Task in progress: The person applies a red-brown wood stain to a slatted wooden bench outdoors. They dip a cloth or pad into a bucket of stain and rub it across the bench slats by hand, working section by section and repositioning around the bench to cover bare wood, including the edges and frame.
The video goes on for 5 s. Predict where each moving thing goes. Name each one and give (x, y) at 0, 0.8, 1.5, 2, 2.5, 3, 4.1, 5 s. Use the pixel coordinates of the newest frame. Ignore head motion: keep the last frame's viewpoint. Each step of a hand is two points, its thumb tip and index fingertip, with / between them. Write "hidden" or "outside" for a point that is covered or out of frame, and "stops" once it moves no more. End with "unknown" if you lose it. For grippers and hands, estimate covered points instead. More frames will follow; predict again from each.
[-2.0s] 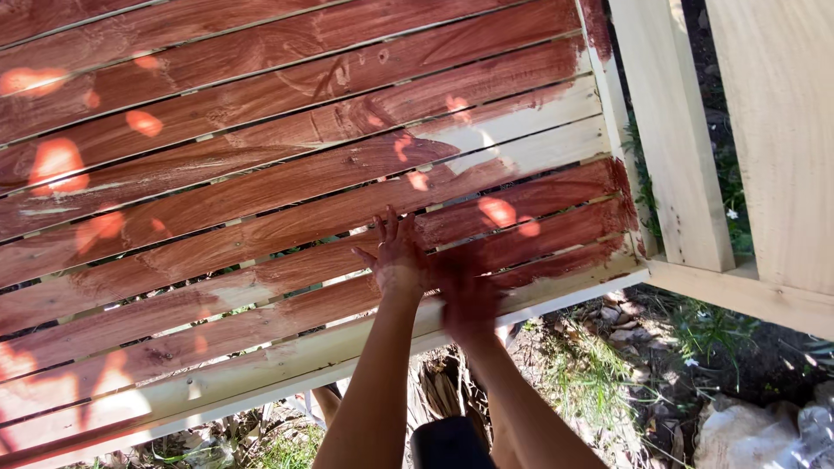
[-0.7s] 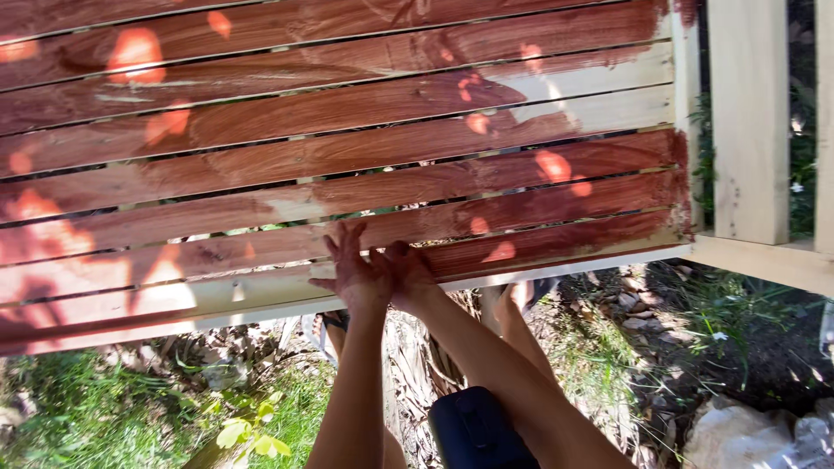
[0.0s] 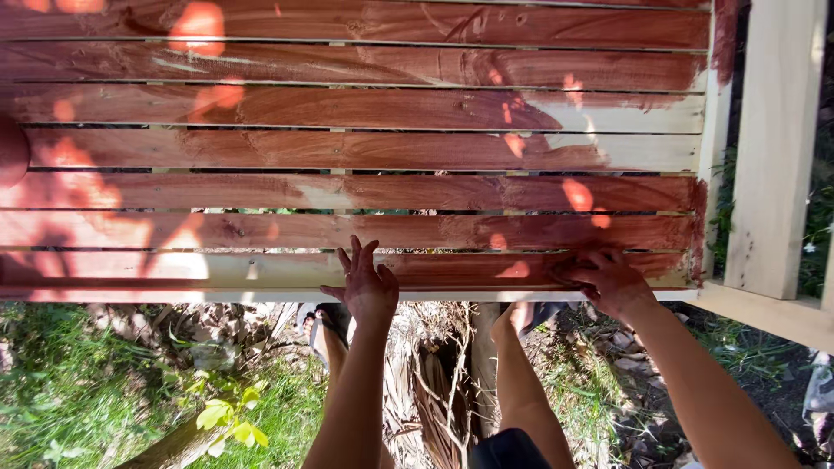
stain-soaked red-brown cloth: (573, 271) (455, 171) (451, 173) (515, 205) (535, 205) (552, 181) (536, 168) (552, 163)
left hand: (381, 268)/(377, 243) (410, 184)/(445, 193) (445, 183)/(415, 164) (490, 183)/(465, 173) (487, 200)/(469, 177) (482, 195)/(473, 153) (480, 203)/(463, 140) (487, 183)/(491, 124)
right hand: (583, 293)/(561, 272) (465, 185)/(475, 159) (510, 182)/(518, 163) (561, 176)/(514, 168) (554, 210)/(553, 185) (569, 178)/(565, 154) (529, 197)/(545, 151) (528, 192)/(538, 145)

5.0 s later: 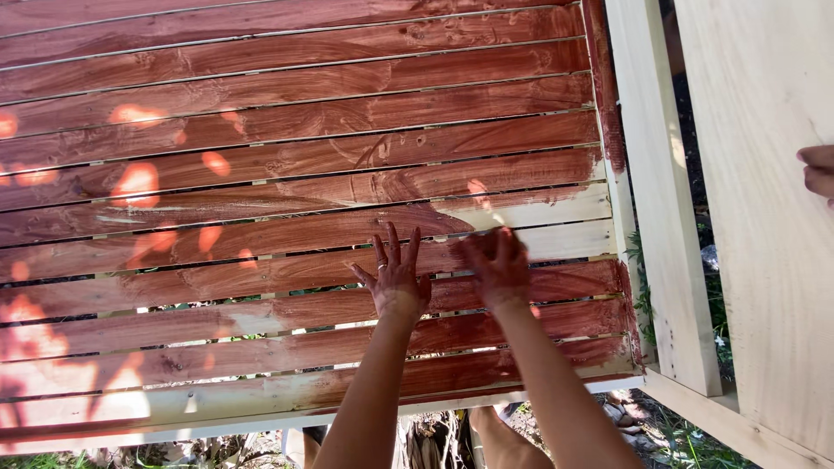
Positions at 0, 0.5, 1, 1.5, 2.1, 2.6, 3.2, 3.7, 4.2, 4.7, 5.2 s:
stain-soaked red-brown cloth: (489, 250) (558, 244) (445, 241) (561, 231) (473, 230) (546, 231) (565, 250) (517, 260) (558, 254) (527, 250) (525, 248)
left hand: (422, 281)/(417, 227) (427, 282)/(416, 231) (397, 260)/(382, 220) (430, 280)/(413, 228) (423, 288)/(401, 222) (421, 289)/(400, 222) (419, 269)/(400, 215) (425, 279)/(424, 231) (403, 276)/(415, 237) (415, 286)/(412, 238) (451, 285)/(431, 215)
right hand: (471, 280)/(471, 235) (527, 259)/(542, 219) (439, 263)/(421, 236) (537, 256)/(555, 218) (457, 255)/(448, 228) (517, 250)/(531, 221) (546, 269)/(552, 233) (491, 279)/(511, 249) (535, 271)/(540, 242) (507, 275)/(515, 238) (505, 276)/(510, 240)

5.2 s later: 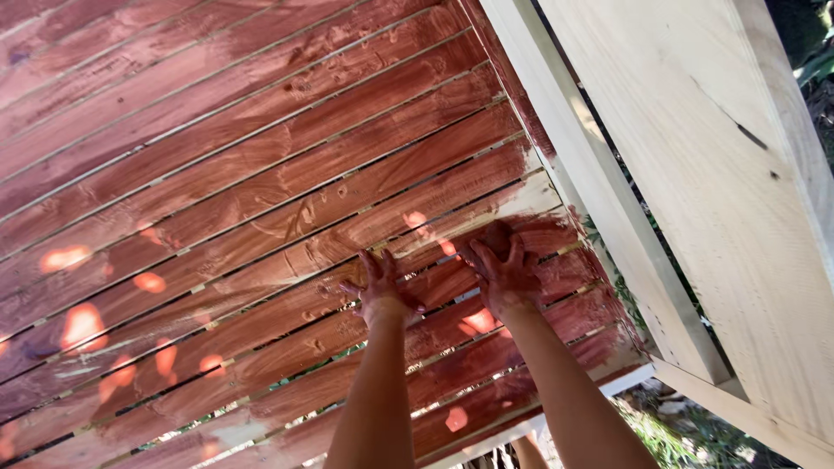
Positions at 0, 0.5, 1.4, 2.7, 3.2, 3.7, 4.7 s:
stain-soaked red-brown cloth: (491, 245) (494, 243) (493, 242) (538, 190) (470, 221) (579, 278) (291, 376)
left hand: (428, 310)/(386, 244) (430, 307)/(386, 245) (431, 303)/(388, 247) (430, 312)/(387, 254) (425, 316)/(388, 259) (430, 313)/(390, 252) (271, 371)/(251, 335)
right hand: (482, 280)/(474, 242) (485, 281)/(475, 242) (481, 282)/(476, 239) (516, 207)/(536, 181) (459, 232)/(467, 203) (559, 293)/(577, 254) (255, 374)/(266, 327)

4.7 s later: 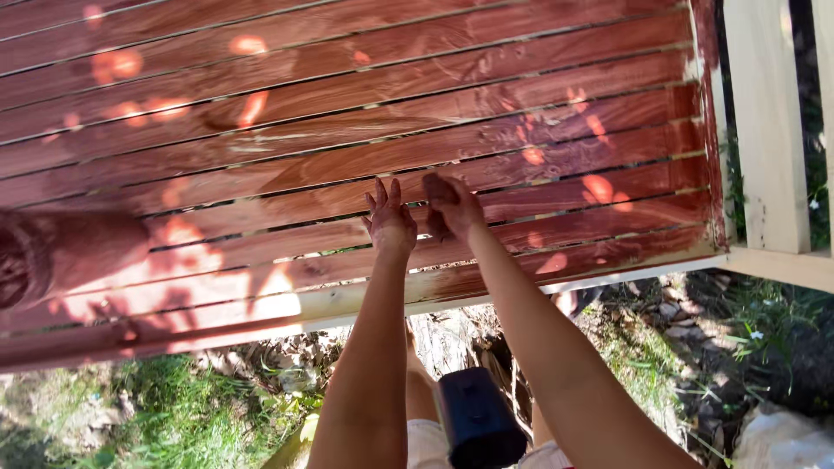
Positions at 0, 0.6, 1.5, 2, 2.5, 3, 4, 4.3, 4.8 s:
stain-soaked red-brown cloth: (440, 203) (444, 153) (422, 171) (379, 140) (296, 200) (343, 245) (353, 192) (322, 248) (273, 298)
left hand: (408, 203)/(397, 169) (410, 126)/(423, 124) (415, 135)/(397, 110) (321, 125)/(339, 125) (226, 162)/(260, 142) (310, 201)/(299, 192) (211, 232)/(217, 225) (221, 269)/(222, 261) (244, 308)/(245, 299)
right hand: (417, 192)/(426, 160) (450, 151)/(469, 105) (433, 140)/(438, 96) (355, 121)/(396, 54) (338, 189)/(353, 164) (363, 216)/(294, 215) (366, 187)/(352, 170) (313, 257)/(314, 225) (281, 322)/(264, 301)

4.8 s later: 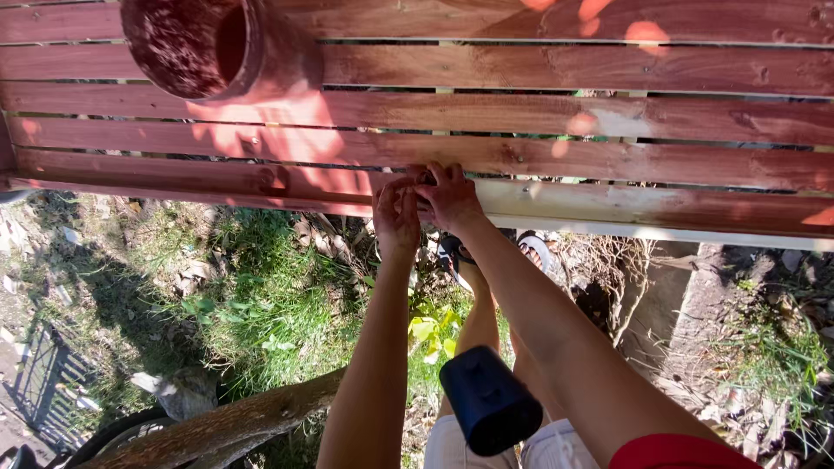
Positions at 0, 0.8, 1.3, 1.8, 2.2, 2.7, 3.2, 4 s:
stain-soaked red-brown cloth: (427, 186) (571, 204) (445, 196) (623, 201) (498, 185) (476, 189) (602, 203) (515, 156)
left hand: (411, 188)/(413, 178) (440, 184)/(436, 174) (416, 183)/(413, 173) (415, 191)/(414, 177) (425, 191)/(421, 179) (437, 186)/(432, 176) (420, 172)/(414, 165) (439, 194)/(435, 181)
right hand: (429, 217)/(417, 187) (567, 218)/(556, 189) (451, 216)/(438, 196) (621, 215)/(598, 200) (495, 190)/(490, 160) (494, 220)/(469, 200) (608, 221)/(586, 184) (489, 205)/(478, 205)

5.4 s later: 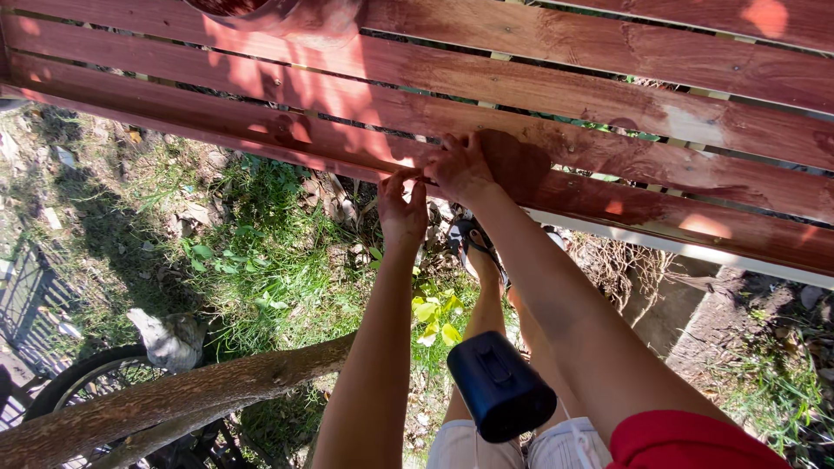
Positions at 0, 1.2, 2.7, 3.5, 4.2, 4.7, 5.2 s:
stain-soaked red-brown cloth: (506, 165) (746, 227) (525, 132) (588, 115) (620, 132) (508, 48) (656, 47)
left hand: (422, 180)/(419, 169) (594, 164)/(596, 150) (505, 122)/(506, 107) (455, 132)/(454, 113) (391, 147)/(362, 121) (410, 123)/(394, 96) (409, 91)/(401, 66)
right hand: (441, 180)/(435, 180) (693, 235)/(724, 199) (503, 157)/(494, 123) (553, 141)/(569, 87) (581, 162)/(604, 110) (506, 96)/(489, 59) (623, 70)/(642, 8)

